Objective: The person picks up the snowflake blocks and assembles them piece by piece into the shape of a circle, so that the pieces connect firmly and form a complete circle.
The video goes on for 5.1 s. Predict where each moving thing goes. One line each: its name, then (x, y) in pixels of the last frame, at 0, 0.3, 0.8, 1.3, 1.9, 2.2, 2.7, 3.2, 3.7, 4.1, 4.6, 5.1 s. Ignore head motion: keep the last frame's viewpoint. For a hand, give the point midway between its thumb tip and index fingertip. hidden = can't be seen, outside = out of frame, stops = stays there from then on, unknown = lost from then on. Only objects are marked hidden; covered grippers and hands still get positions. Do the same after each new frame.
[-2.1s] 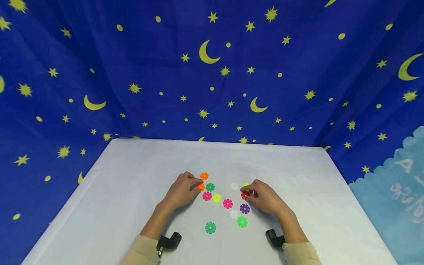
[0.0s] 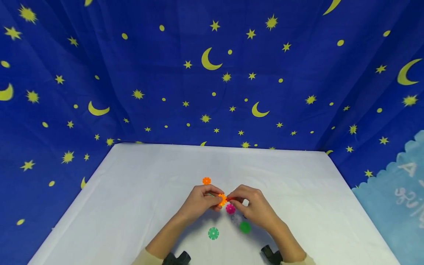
red snowflake block: (228, 199) (228, 201) (227, 202) (222, 192) (220, 191) (221, 192) (222, 194) (224, 197) (226, 200) (226, 201) stops
purple snowflake block: (247, 214) (247, 214) (247, 214) (247, 214) (247, 213) (247, 213) (241, 203) (238, 197) (234, 197) (234, 198) (232, 199) (231, 201)
right hand: (227, 202) (228, 203) (227, 205) (237, 201) (244, 213) (246, 213) (240, 202) (237, 196) (233, 196) (232, 197) (231, 198) (229, 200)

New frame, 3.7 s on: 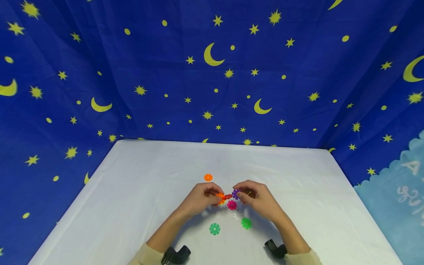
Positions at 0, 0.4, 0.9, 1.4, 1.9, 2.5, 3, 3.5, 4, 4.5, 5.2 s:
orange snowflake block: (221, 198) (221, 199) (221, 199) (219, 200) (218, 198) (215, 191) (214, 187) (215, 189) (217, 194) (221, 199) (224, 205)
red snowflake block: (228, 197) (228, 197) (228, 198) (225, 200) (224, 197) (221, 195) (218, 192) (218, 195) (219, 202) (221, 207) (222, 213)
purple snowflake block: (236, 194) (235, 194) (234, 196) (232, 198) (231, 196) (227, 198) (224, 198) (221, 203) (222, 210) (221, 216) (221, 221)
light green snowflake block: (246, 223) (246, 223) (246, 223) (246, 223) (246, 223) (246, 223) (246, 223) (249, 223) (244, 216) (237, 195) (231, 199)
left hand: (221, 198) (221, 198) (221, 198) (219, 199) (218, 197) (214, 189) (212, 185) (212, 186) (215, 192) (220, 196) (225, 200)
right hand: (234, 193) (233, 194) (233, 195) (230, 197) (229, 196) (228, 197) (239, 215) (246, 226) (243, 216) (237, 194) (232, 198)

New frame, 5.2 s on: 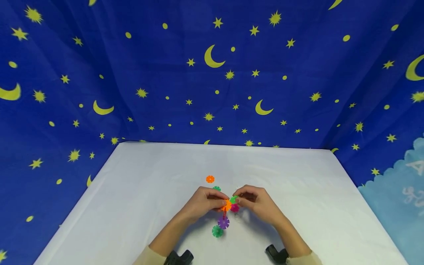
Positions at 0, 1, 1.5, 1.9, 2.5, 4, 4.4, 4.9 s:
purple snowflake block: (223, 222) (220, 225) (220, 218) (223, 217) (224, 217) (222, 222) (222, 223) (230, 228)
light green snowflake block: (233, 200) (229, 202) (225, 194) (226, 193) (226, 193) (230, 201) stops
white snowflake block: (240, 219) (240, 219) (240, 219) (239, 217) (237, 207) (235, 195) (233, 196) (231, 197)
right hand: (235, 199) (229, 202) (234, 208) (237, 217) (235, 205) (236, 193) (235, 195) (231, 194)

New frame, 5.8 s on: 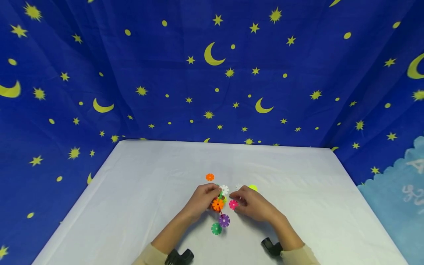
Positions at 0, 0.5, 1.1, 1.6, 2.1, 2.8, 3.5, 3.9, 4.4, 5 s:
red snowflake block: (221, 213) (216, 212) (212, 210) (211, 211) (211, 212) stops
purple snowflake block: (224, 220) (217, 220) (212, 218) (211, 219) (211, 220) stops
pink snowflake block: (233, 205) (234, 206) (233, 192) (232, 192) (231, 193) (228, 194) stops
right hand: (231, 203) (232, 206) (233, 193) (231, 193) (230, 194) (227, 196) (236, 193) (248, 193) (261, 203) (253, 199)

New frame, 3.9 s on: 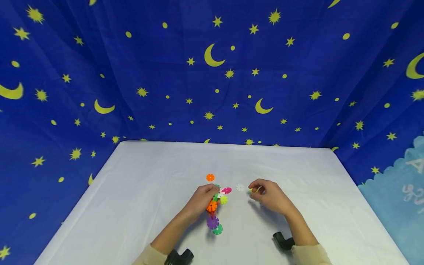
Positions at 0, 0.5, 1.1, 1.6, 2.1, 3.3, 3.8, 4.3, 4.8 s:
white snowflake block: hidden (262, 203) (257, 202) (243, 191) (241, 189) (235, 193) (234, 194) stops
right hand: (249, 193) (262, 203) (253, 199) (244, 189) (240, 187) (233, 190) stops

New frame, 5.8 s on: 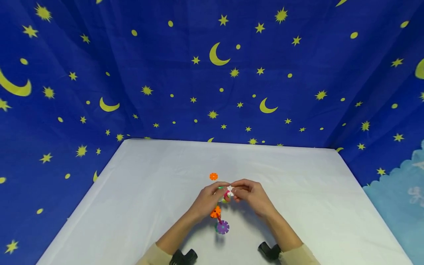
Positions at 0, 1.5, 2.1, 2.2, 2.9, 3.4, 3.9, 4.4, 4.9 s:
yellow snowflake block: (226, 200) (234, 194) (236, 189) (236, 189) (234, 191) stops
right hand: (231, 188) (233, 192) (235, 190) (235, 191) (234, 194) (232, 194) (239, 191) (252, 187) (255, 192)

